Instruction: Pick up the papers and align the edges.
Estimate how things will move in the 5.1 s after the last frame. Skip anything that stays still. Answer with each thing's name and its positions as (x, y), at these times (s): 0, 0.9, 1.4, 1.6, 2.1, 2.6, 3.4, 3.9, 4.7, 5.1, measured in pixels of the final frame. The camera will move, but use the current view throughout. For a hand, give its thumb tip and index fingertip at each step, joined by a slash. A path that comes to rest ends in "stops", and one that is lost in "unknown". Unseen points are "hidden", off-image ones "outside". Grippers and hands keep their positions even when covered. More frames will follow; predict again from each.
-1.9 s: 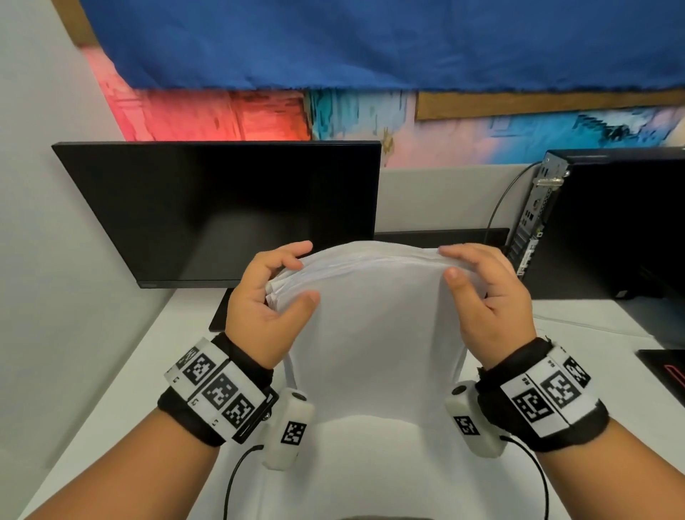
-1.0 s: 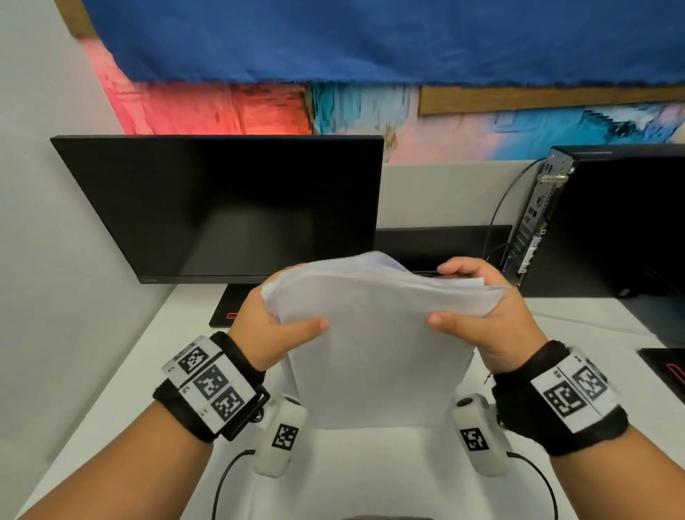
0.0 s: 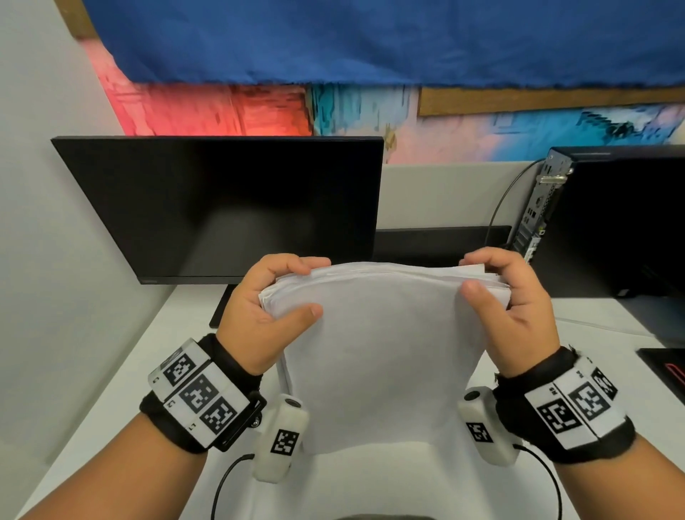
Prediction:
stack of white papers: (381, 354) (380, 349) (377, 343) (372, 341) (375, 353) (395, 354) (378, 361) stops
left hand: (320, 307)/(312, 273) (322, 313)/(305, 259) (316, 300)/(303, 250) (313, 301)/(312, 284) (362, 297)/(366, 289) (282, 383)/(271, 370) (287, 344)/(278, 319) (274, 313)/(276, 314) (277, 309)/(275, 297) (270, 308)/(271, 299)
right hand: (470, 283)/(464, 257) (435, 318)/(453, 273) (450, 288)/(471, 247) (464, 276)/(449, 263) (407, 315)/(416, 247) (477, 295)/(476, 279) (470, 354)/(472, 343) (468, 346)/(467, 334) (476, 307)/(468, 319) (478, 310)/(470, 316)

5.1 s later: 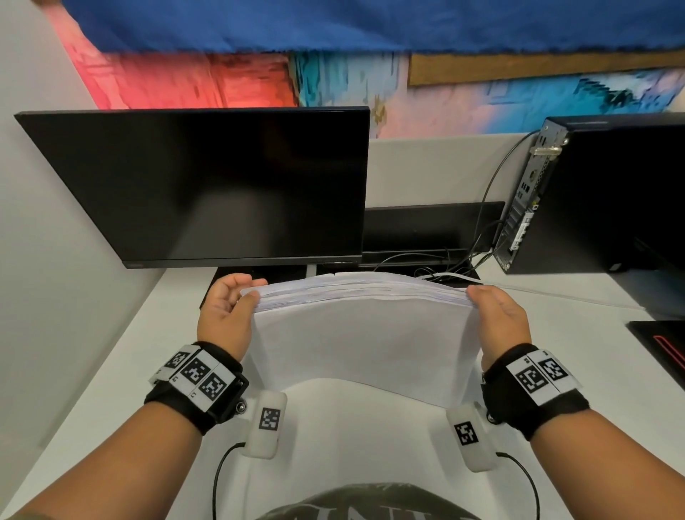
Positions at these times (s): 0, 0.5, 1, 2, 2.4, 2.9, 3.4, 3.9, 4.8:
stack of white papers: (364, 335) (362, 339) (363, 337) (359, 319) (366, 336) (361, 318) stops
left hand: (255, 289)/(255, 279) (251, 290)/(259, 294) (282, 330)/(262, 287) (288, 332)/(273, 305) (275, 334)/(271, 312) (281, 327)/(271, 302) (261, 291)/(268, 287) (262, 293)/(266, 280) (261, 293)/(267, 276)
right hand: (467, 286)/(459, 292) (470, 290)/(467, 293) (440, 337)/(455, 292) (426, 331)/(443, 312) (455, 324)/(456, 303) (442, 319)/(453, 310) (454, 286)/(451, 291) (448, 281)/(459, 277) (444, 281)/(452, 276)

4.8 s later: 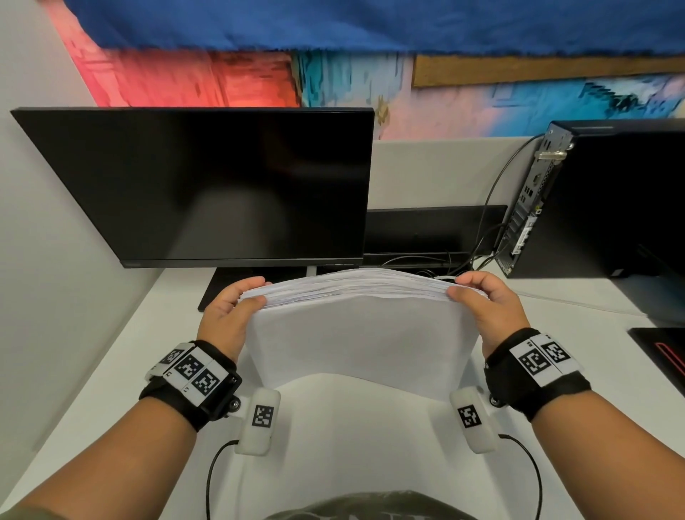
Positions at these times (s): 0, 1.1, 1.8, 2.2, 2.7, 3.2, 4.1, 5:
stack of white papers: (361, 328) (364, 336) (362, 350) (361, 342) (363, 337) (362, 361) (361, 340) (369, 322)
left hand: (261, 297)/(267, 279) (293, 326)/(284, 314) (284, 340)/(273, 312) (263, 302)/(272, 297) (286, 316)/(276, 294) (291, 329)/(262, 312) (300, 298)/(294, 316) (291, 285)/(300, 245)
right hand: (447, 287)/(455, 281) (425, 328)/(437, 315) (441, 339)/(449, 315) (459, 303)/(459, 301) (434, 312)/(444, 295) (440, 334)/(448, 322) (460, 311)/(459, 288) (450, 273)/(445, 225)

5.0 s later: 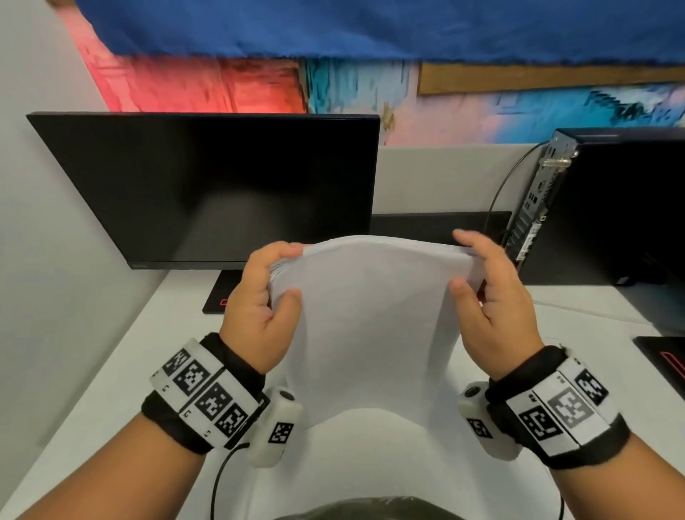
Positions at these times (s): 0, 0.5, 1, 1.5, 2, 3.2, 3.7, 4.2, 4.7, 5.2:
stack of white papers: (372, 326) (375, 325) (374, 327) (374, 332) (375, 333) (374, 344) (384, 365) (386, 345) (356, 334) (355, 336)
left hand: (297, 288)/(306, 249) (331, 288)/(308, 256) (320, 292)/(287, 237) (326, 297)/(306, 250) (333, 309)/(324, 281) (321, 298)/(309, 260) (395, 295)/(397, 270) (273, 351)/(266, 346) (263, 328)/(261, 319) (253, 301)/(258, 301)
right hand: (454, 279)/(449, 231) (425, 291)/(451, 246) (448, 278)/(459, 241) (415, 312)/(427, 271) (422, 317)/(427, 286) (462, 257)/(455, 266) (388, 296)/(373, 258) (481, 270)/(479, 269) (445, 334)/(443, 324) (460, 289)/(448, 300)

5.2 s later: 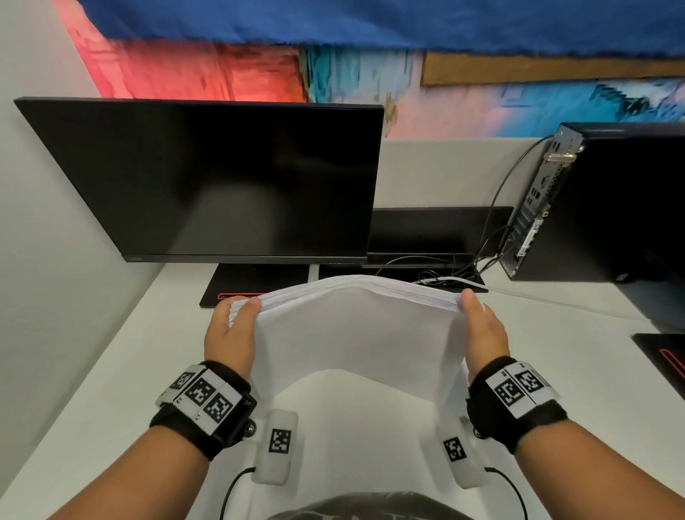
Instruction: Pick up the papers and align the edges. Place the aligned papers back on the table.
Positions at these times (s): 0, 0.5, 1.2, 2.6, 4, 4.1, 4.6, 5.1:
stack of white papers: (356, 332) (357, 329) (358, 347) (363, 313) (374, 324) (375, 323) (396, 333) (450, 386)
left hand: (252, 296)/(257, 296) (283, 318)/(269, 308) (276, 309)/(235, 277) (292, 329)/(289, 303) (331, 317)/(317, 294) (333, 325)/(319, 307) (363, 346)/(357, 330) (400, 398)/(403, 384)
right hand: (464, 286)/(450, 296) (424, 324)/(434, 310) (435, 323)/(445, 311) (425, 309)/(432, 294) (416, 318)/(428, 296) (411, 328)/(423, 307) (438, 336)/(461, 316) (483, 383)/(495, 370)

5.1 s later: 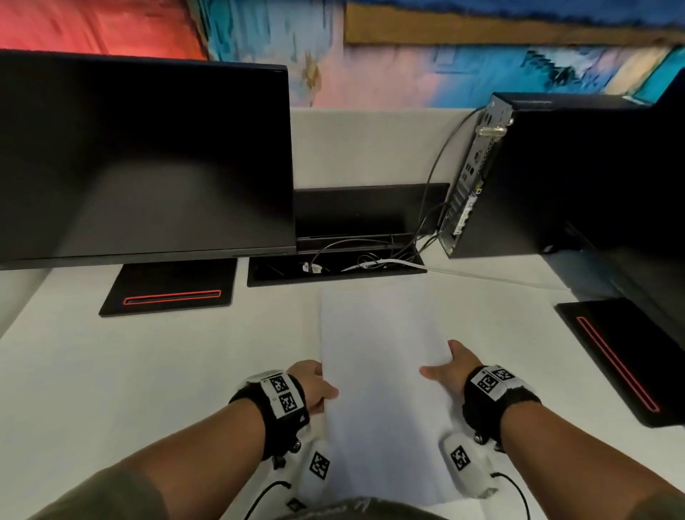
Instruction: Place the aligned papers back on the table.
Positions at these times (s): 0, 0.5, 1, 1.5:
stack of white papers: (385, 381) (413, 349) stops
left hand: (336, 398)/(338, 384) (362, 368)/(356, 355) (355, 367)/(363, 367) (351, 363)/(348, 365)
right hand: (420, 371)/(432, 355) (437, 340)/(456, 327) (436, 336)/(466, 326) (467, 325)/(479, 337)

